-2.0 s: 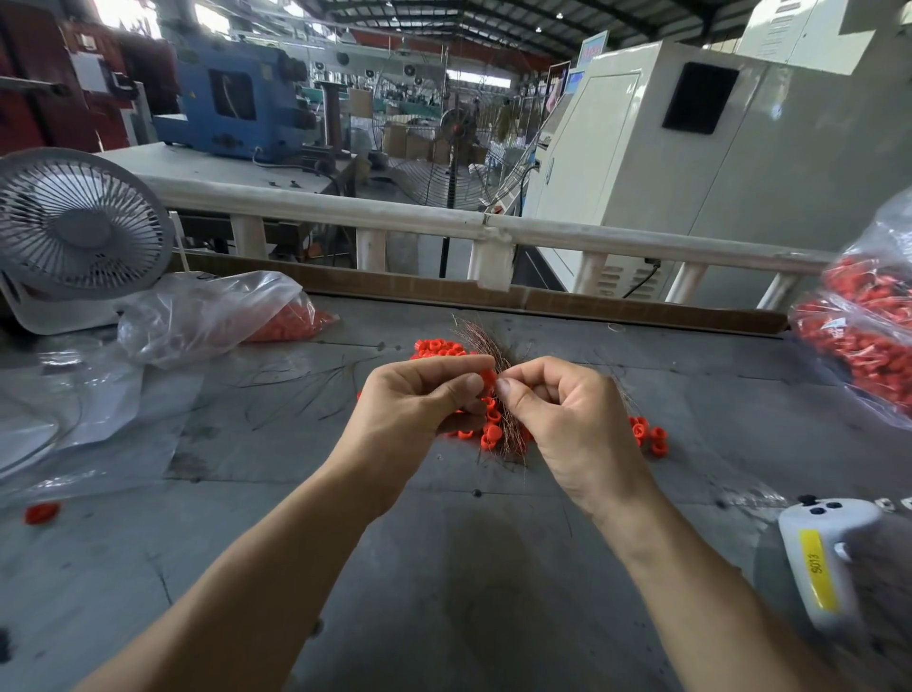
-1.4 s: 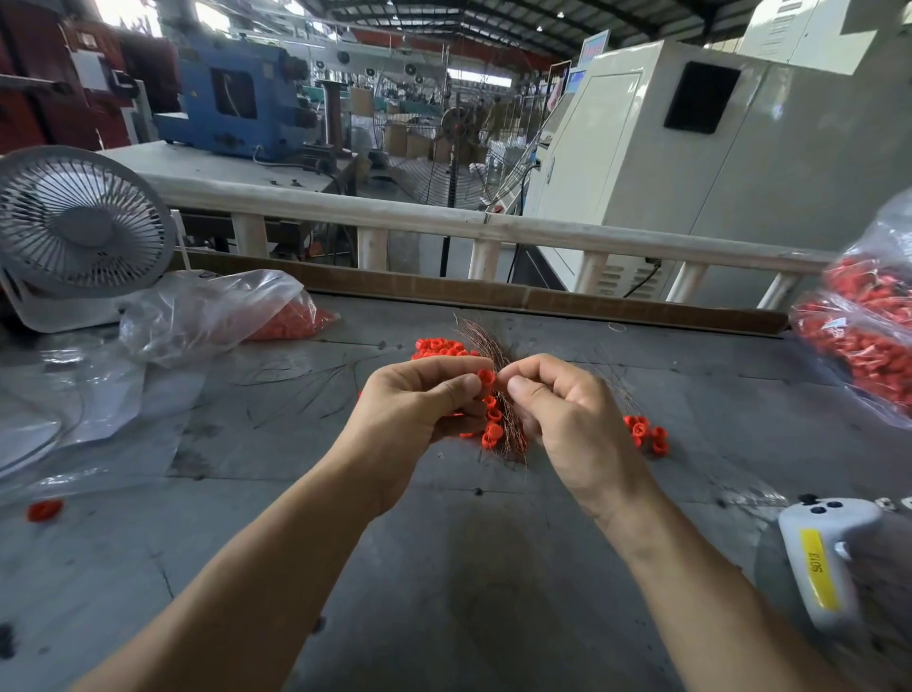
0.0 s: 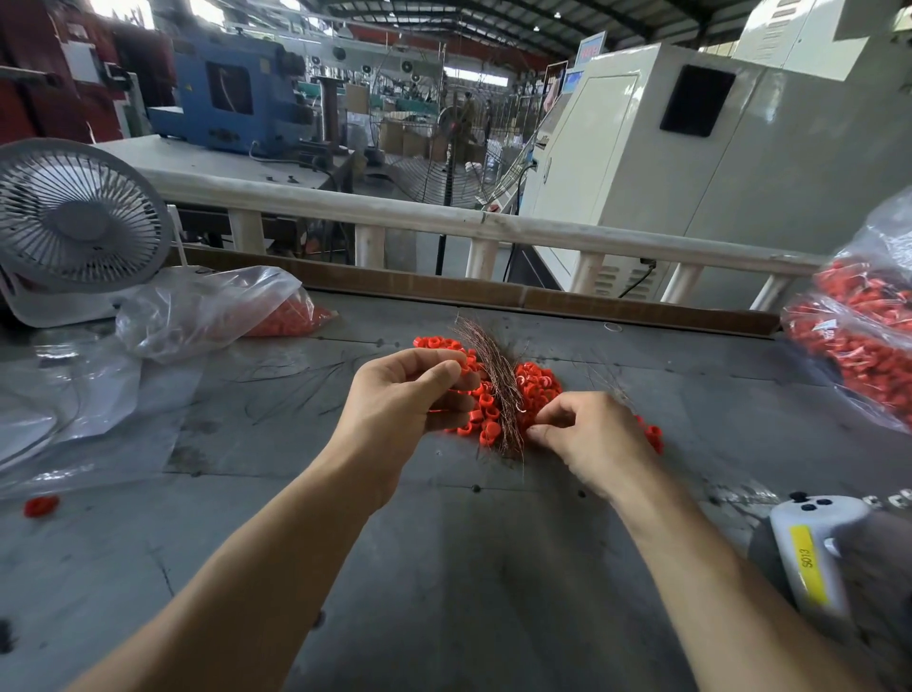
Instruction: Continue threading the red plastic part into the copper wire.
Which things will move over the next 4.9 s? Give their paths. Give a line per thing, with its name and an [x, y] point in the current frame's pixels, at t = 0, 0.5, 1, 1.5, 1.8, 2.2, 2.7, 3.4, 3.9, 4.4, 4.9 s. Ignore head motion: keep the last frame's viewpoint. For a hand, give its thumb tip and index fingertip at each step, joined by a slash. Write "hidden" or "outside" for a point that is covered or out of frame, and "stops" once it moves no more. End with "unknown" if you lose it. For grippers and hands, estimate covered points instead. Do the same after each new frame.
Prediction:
red plastic cap: [465, 371] [471, 370] [491, 376] [488, 374] stops
small red plastic insert: hidden [534, 380] [500, 369] [491, 371] hidden hidden hidden hidden hidden hidden hidden
left hand: [449, 371]/[463, 366] [456, 372]/[470, 369] [477, 383]/[491, 372] [477, 381]/[487, 368] [472, 376]/[486, 373] [476, 381]/[491, 388] [476, 384]/[493, 392] [471, 381]/[485, 389] [476, 382]/[485, 388] [472, 381]/[487, 389] [474, 384]/[487, 402]
right hand: [526, 426]/[539, 431] [524, 387]/[536, 381] [496, 378]/[502, 372] [494, 381]/[492, 373] [486, 389]/[485, 367] [490, 390]/[489, 379] [499, 392]/[493, 382] [485, 394]/[488, 378] [479, 391]/[486, 378] [488, 387]/[493, 379] [488, 385]/[492, 379]

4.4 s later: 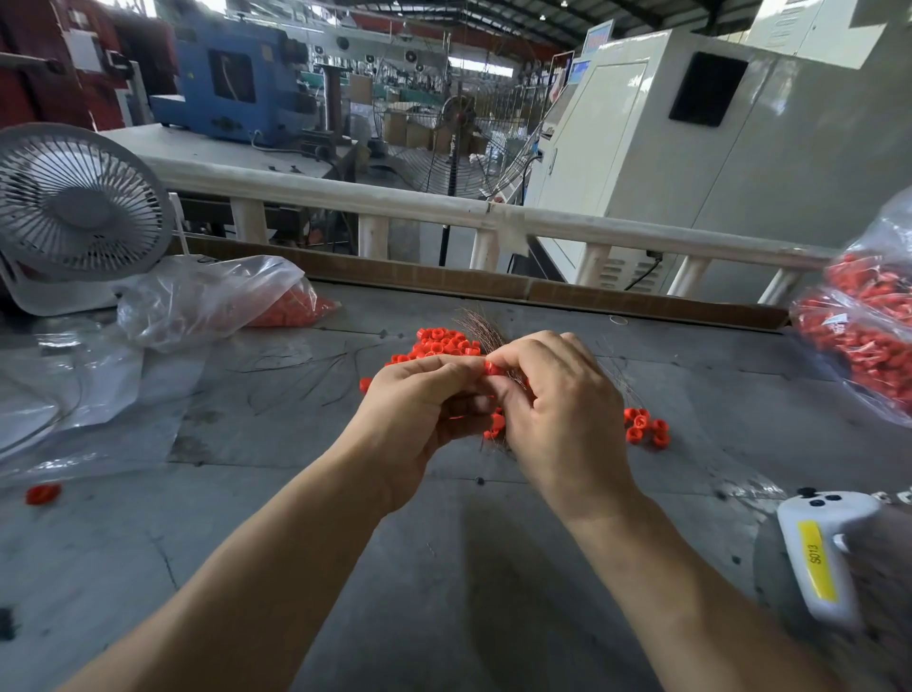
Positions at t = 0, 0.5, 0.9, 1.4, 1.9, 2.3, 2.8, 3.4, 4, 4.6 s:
red plastic cap: [492, 368] [490, 371] [490, 376] [493, 362] [485, 366] [484, 371] [472, 370] [471, 386] hidden hidden
thin copper wire: hidden hidden hidden hidden hidden [480, 377] [468, 370] [453, 366] [506, 364] [606, 373]
left hand: [477, 372]/[492, 381] [479, 375]/[492, 394] [479, 376]/[496, 393] [475, 364]/[490, 382] [464, 358]/[477, 366] [477, 374]/[482, 378] [460, 359]/[461, 362] [432, 337]/[432, 346] [445, 343]/[452, 347] [431, 390]/[438, 384]
right hand: [493, 378]/[498, 370] [493, 376]/[498, 371] [490, 382]/[502, 383] [496, 362]/[503, 367] [478, 368]/[481, 352] [475, 383]/[479, 350] [473, 387]/[469, 354] [472, 396]/[471, 384] [537, 373]/[541, 370] [620, 379]/[618, 376]

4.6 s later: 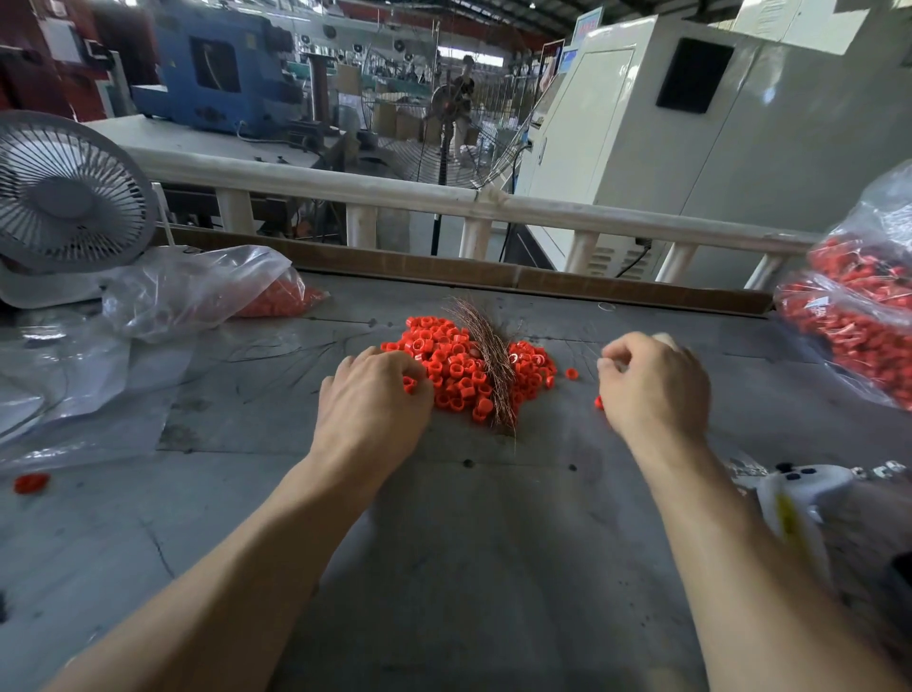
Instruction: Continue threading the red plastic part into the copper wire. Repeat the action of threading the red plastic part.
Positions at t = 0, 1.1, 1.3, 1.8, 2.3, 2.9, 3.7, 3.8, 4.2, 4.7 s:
thin copper wire: hidden hidden hidden [507, 390] [456, 358] [493, 340] [468, 337] [481, 335] [583, 348] [555, 341]
left hand: [420, 375]/[426, 370] [430, 384]/[434, 374] [497, 410]/[469, 414] [528, 437]/[509, 435] [440, 310]/[457, 340] [459, 353]/[458, 364] [399, 329]/[401, 340] [408, 334]/[410, 347] [456, 386]/[452, 398] [434, 390]/[410, 381]
right hand: [606, 362]/[604, 359] [516, 383]/[539, 407] [497, 392]/[533, 423] [500, 383]/[520, 419] [466, 382]/[460, 378] [534, 333]/[526, 337] [535, 344]/[536, 353] [545, 330]/[547, 336] [588, 331]/[584, 340] [550, 344]/[546, 349]

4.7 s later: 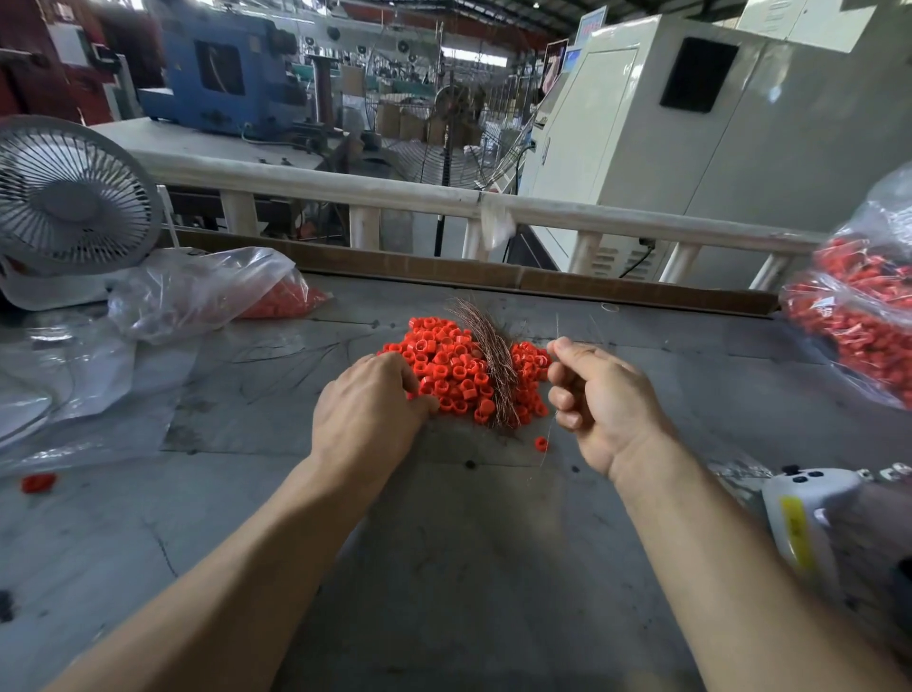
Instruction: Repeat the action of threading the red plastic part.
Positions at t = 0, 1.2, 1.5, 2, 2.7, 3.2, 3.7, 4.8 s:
red plastic cap: hidden [475, 358] [480, 353] [470, 346] [478, 349] [486, 354] [478, 350] [464, 342]
thin copper wire: [557, 342] [491, 358] [491, 357] [480, 359] [486, 360] [496, 358] [491, 355] [484, 361]
left hand: [437, 391]/[413, 383] [476, 362]/[458, 312] [478, 359]/[464, 323] [473, 359]/[468, 340] [471, 363]/[472, 344] [464, 361]/[477, 352] [465, 360]/[475, 337] [452, 351]/[466, 338]
right hand: [552, 346]/[548, 351] [493, 348]/[488, 363] [493, 347]/[490, 360] [484, 352]/[480, 369] [487, 355]/[487, 374] [498, 351]/[495, 363] [497, 351]/[491, 364] [495, 367]/[493, 365]

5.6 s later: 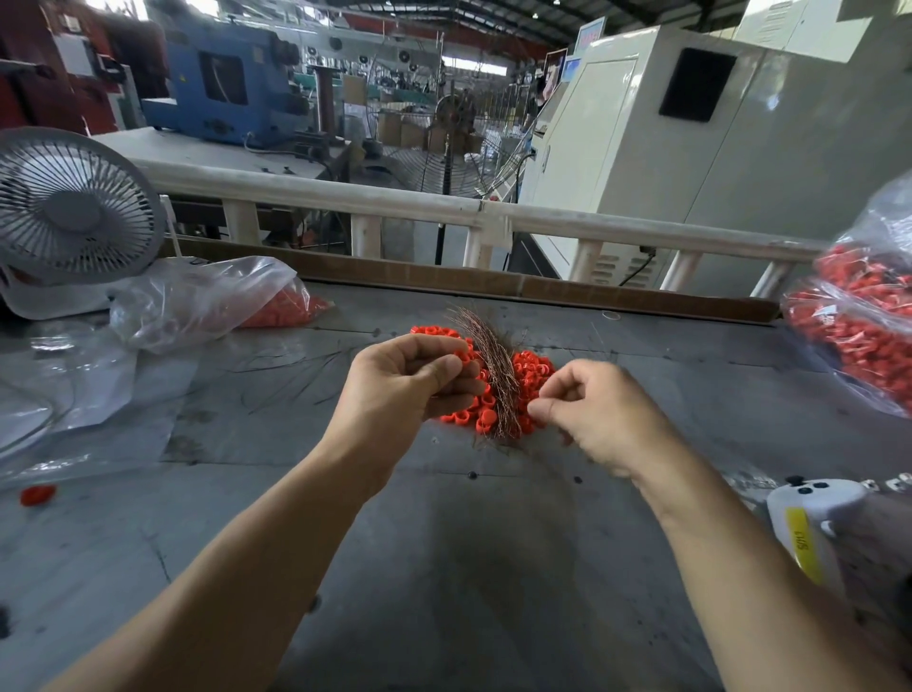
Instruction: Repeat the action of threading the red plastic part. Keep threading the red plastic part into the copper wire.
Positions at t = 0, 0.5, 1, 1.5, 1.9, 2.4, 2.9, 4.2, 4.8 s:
red plastic cap: [465, 358] [477, 363] [486, 362] [484, 361] [483, 365] [487, 362] [491, 363] [473, 372] [462, 380]
small red plastic insert: [524, 399] [510, 358] [491, 359] [486, 360] hidden hidden hidden hidden hidden
left hand: [452, 365]/[464, 354] [464, 372]/[475, 358] [476, 374]/[487, 358] [473, 373]/[486, 355] [472, 377]/[486, 362] [475, 371]/[488, 371] [477, 365]/[492, 381] [454, 358]/[464, 362] [451, 362]/[464, 376]
right hand: [527, 406]/[541, 403] [500, 371]/[510, 361] [491, 366]/[494, 361] [492, 372]/[487, 361] [489, 373]/[482, 361] [490, 373]/[488, 361] [497, 368]/[496, 365] [473, 381]/[468, 356] [473, 388]/[465, 367]

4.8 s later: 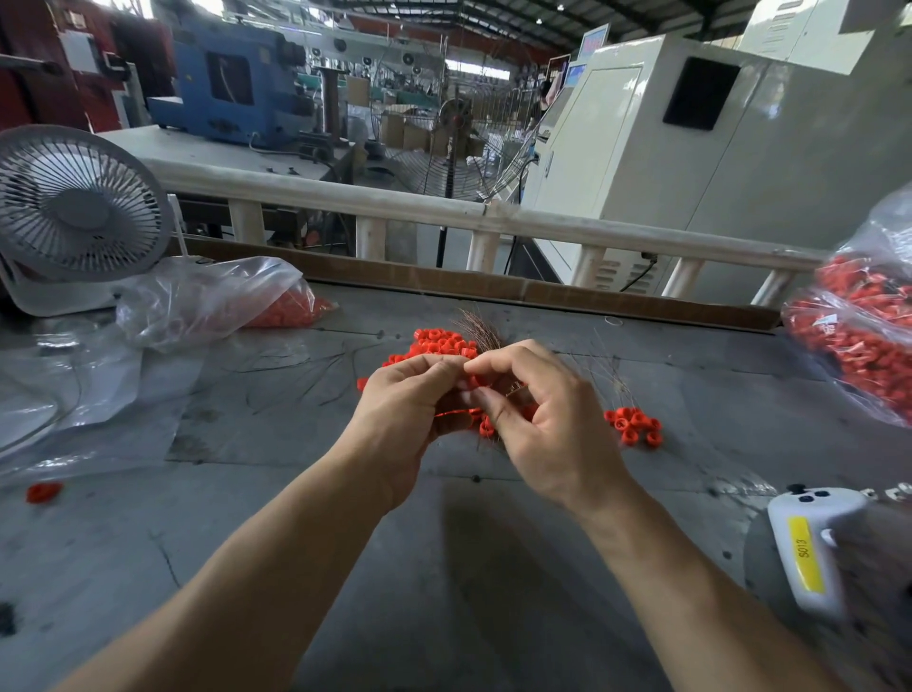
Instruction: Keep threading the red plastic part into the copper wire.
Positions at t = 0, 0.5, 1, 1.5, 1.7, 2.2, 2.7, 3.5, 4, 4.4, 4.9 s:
red plastic cap: [467, 384] [622, 393] hidden hidden hidden hidden hidden hidden hidden hidden hidden
thin copper wire: [467, 374] [615, 371] [610, 377] hidden hidden hidden hidden hidden hidden hidden hidden
thin copper wire: hidden hidden hidden hidden [522, 406] [571, 356] [589, 398] [587, 410] [584, 369] [543, 358] [499, 372]
left hand: [457, 365]/[469, 380] [455, 373]/[459, 393] [449, 394]/[450, 400] [467, 406]/[469, 418] [472, 403]/[475, 410] [449, 392]/[458, 398] [406, 398]/[416, 394] [429, 401]/[423, 396] [484, 398]/[488, 384] [471, 392]/[483, 370] [479, 382]/[491, 353]
right hand: [479, 392]/[471, 370] [624, 399]/[615, 393] [620, 405]/[626, 400] [509, 434]/[535, 440] [527, 403]/[545, 418] [582, 316]/[578, 326] [616, 333]/[608, 331] [616, 327]/[607, 320] [594, 349]/[585, 350] [551, 344]/[543, 346] [506, 365]/[501, 369]

